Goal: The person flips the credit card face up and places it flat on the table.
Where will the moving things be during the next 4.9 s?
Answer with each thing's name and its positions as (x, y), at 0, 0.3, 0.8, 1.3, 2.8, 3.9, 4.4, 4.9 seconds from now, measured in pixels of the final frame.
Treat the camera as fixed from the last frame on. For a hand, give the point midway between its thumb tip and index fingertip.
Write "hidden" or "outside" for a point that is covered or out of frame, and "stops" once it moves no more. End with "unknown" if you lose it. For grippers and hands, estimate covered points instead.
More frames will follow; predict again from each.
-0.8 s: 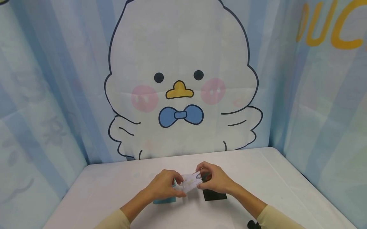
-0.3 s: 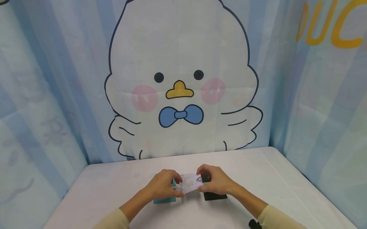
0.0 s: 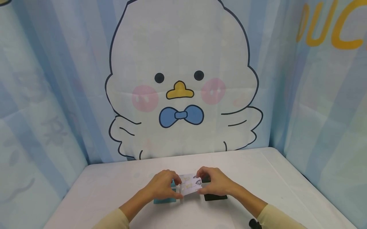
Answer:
pale lavender card: (190, 186) (191, 188) (190, 190) (190, 193) stops
black VIP card: (206, 178) (206, 178) (206, 178) (206, 178) (206, 178) (206, 178) (206, 178) (210, 171)
left hand: (184, 190) (183, 191) (182, 193) (182, 194) (182, 194) (199, 178) (204, 175) (205, 176)
right hand: (198, 183) (198, 186) (198, 189) (198, 192) (198, 192) (210, 176) (217, 175) (218, 175)

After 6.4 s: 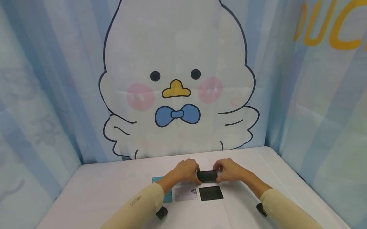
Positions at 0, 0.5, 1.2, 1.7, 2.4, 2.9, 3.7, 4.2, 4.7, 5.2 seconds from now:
black VIP card: (207, 176) (207, 175) (207, 173) (207, 173) (208, 173) (208, 173) (210, 172) (209, 169) (208, 168) (204, 168)
right hand: (215, 175) (215, 174) (214, 172) (212, 173) (206, 174) (205, 174) (206, 172) (207, 168) (207, 163) (208, 164)

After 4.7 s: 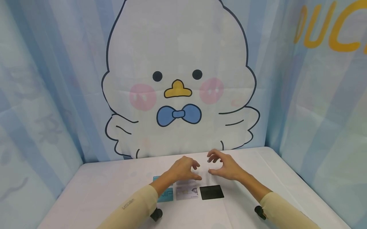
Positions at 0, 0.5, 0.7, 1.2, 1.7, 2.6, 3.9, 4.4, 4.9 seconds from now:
black VIP card: (209, 167) (206, 168) (205, 168) (205, 168) (206, 171) (207, 175) stops
right hand: (208, 163) (209, 163) (209, 163) (211, 164) (213, 169) (215, 174) stops

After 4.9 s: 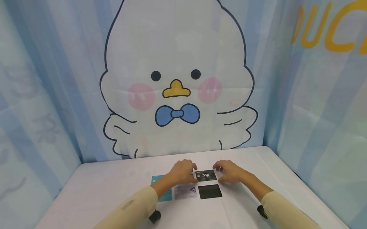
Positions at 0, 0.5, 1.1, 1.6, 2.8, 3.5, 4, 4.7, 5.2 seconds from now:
plain black chip card: (210, 191) (210, 191) (210, 191) (210, 191) (210, 188) (211, 187) (213, 185) stops
left hand: (198, 174) (201, 182) (203, 190) (203, 191) (204, 190) (205, 188) stops
right hand: (216, 174) (217, 179) (217, 188) (218, 190) (218, 186) (217, 186) (213, 185) stops

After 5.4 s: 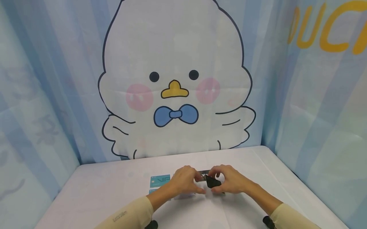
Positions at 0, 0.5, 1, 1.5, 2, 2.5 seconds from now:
right hand: (210, 183) (211, 176) (210, 174) (211, 175) (214, 179) (214, 184)

